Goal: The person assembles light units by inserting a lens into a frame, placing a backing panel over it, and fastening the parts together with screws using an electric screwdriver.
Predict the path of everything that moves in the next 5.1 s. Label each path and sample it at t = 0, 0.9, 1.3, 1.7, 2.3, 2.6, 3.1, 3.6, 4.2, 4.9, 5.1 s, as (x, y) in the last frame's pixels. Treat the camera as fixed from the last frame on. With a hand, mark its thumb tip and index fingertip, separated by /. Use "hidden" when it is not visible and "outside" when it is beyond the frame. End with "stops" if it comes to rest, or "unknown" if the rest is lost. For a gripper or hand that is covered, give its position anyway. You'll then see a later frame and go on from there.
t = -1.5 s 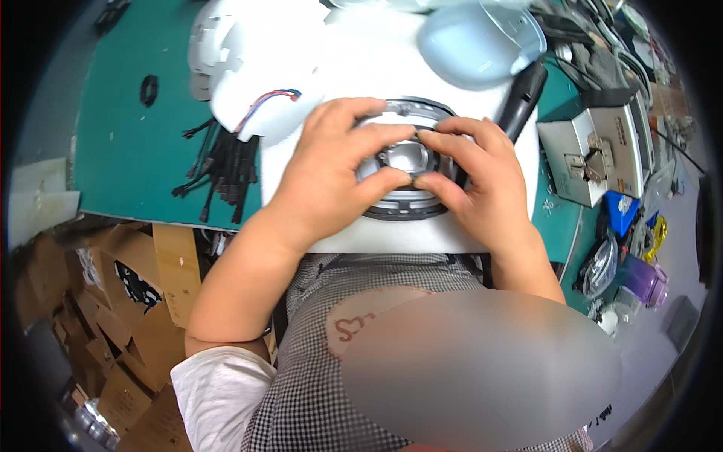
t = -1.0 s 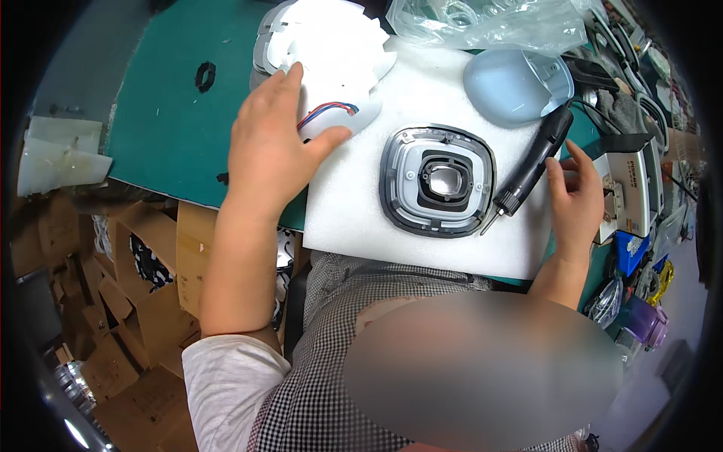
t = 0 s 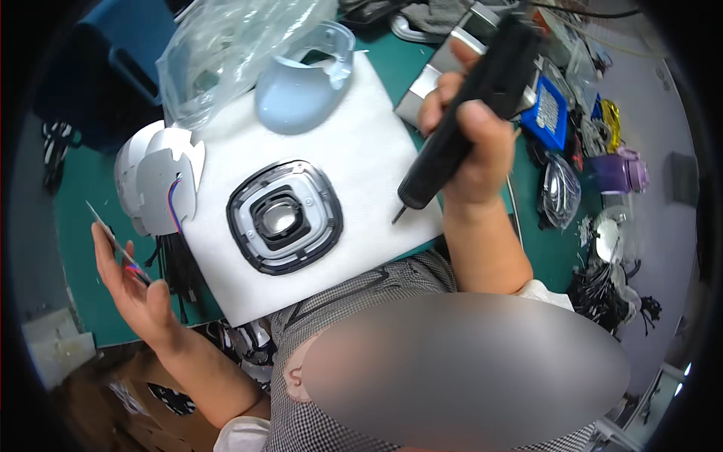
black electric screwdriver: (469, 113) (581, 159) (571, 149) (565, 96) (503, 144) (456, 157) (386, 155) (362, 152) (253, 200) (575, 178) (569, 180)
white backing panel with wires: (119, 243) (168, 218) (182, 211) (186, 210) (202, 232) (257, 235) (287, 215) stops
right hand: (471, 111)/(456, 49) (604, 253)/(609, 116) (598, 249)/(595, 103) (617, 166)/(590, 74) (631, 166)/(553, 67) (620, 156)/(501, 53) (594, 155)/(387, 49) (581, 192)/(314, 49) (512, 254)/(254, 99) (635, 244)/(601, 138) (613, 235)/(580, 143)

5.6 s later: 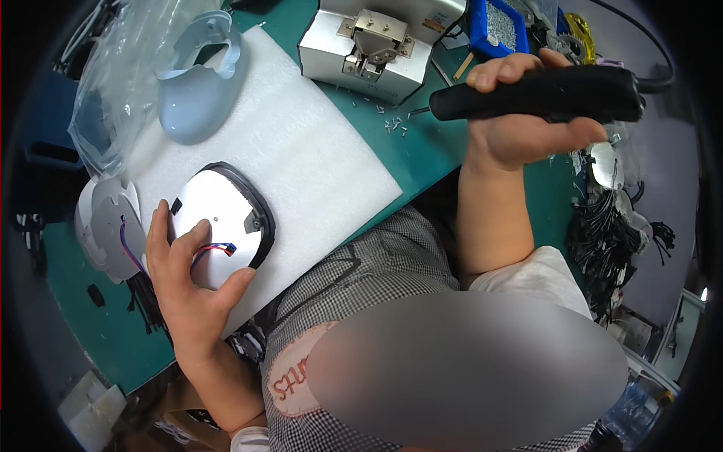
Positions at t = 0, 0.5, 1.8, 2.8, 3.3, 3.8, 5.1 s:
black electric screwdriver: (533, 96) (576, 102) (429, 63) (437, 66) (478, 98) (440, 96) (122, 248)
white backing panel with wires: (215, 224) (190, 234) (190, 234) (190, 234) (190, 234) (190, 234) (214, 233)
left hand: (246, 271)/(199, 227) (278, 254)/(248, 188) (244, 226)/(274, 243) (258, 224)/(283, 233) (264, 233)/(289, 237) (157, 260)/(136, 224) (244, 263)/(169, 209)

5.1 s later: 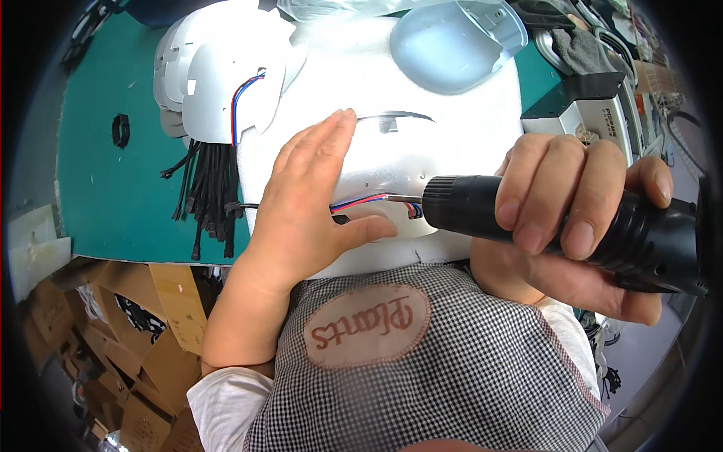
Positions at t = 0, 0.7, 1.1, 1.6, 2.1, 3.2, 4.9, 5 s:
black electric screwdriver: (565, 223) (558, 214) (545, 231) (527, 271) (537, 210) (508, 93) (495, 96) (495, 96)
white backing panel with wires: (380, 179) (378, 177) (379, 175) (384, 175) (384, 169) (399, 171) hidden hidden
left hand: (380, 225)/(349, 117) (375, 221)/(346, 116) (378, 215)/(352, 115) (383, 215)/(352, 115) (386, 219)/(353, 114) (408, 232)/(400, 122) (172, 163)/(173, 172) (205, 317)/(198, 313)
right hand: (639, 361)/(669, 177) (625, 350)/(663, 167) (592, 375)/(661, 194) (559, 407)/(634, 237) (625, 317)/(589, 92) (490, 100)/(526, 59) outside outside

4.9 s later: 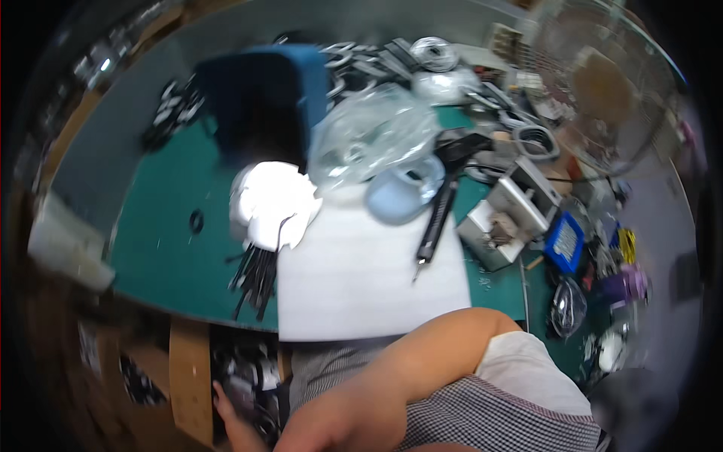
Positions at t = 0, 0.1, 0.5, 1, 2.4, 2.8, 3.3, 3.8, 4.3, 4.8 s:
left hand: (223, 255)/(220, 264) (211, 386)/(204, 383) (194, 344)/(170, 341) (218, 305)/(195, 296) (272, 254)/(261, 230) (286, 259)/(277, 236) (334, 275)/(337, 258) (343, 273)/(342, 264) (342, 272)/(342, 264) (338, 274)/(337, 269)
right hand: outside outside outside (556, 402)/(520, 428) (615, 299)/(610, 302) (597, 314)/(575, 323) (588, 324)/(565, 340) (585, 322)/(578, 322) (561, 333)/(547, 338) (592, 325)/(539, 364)

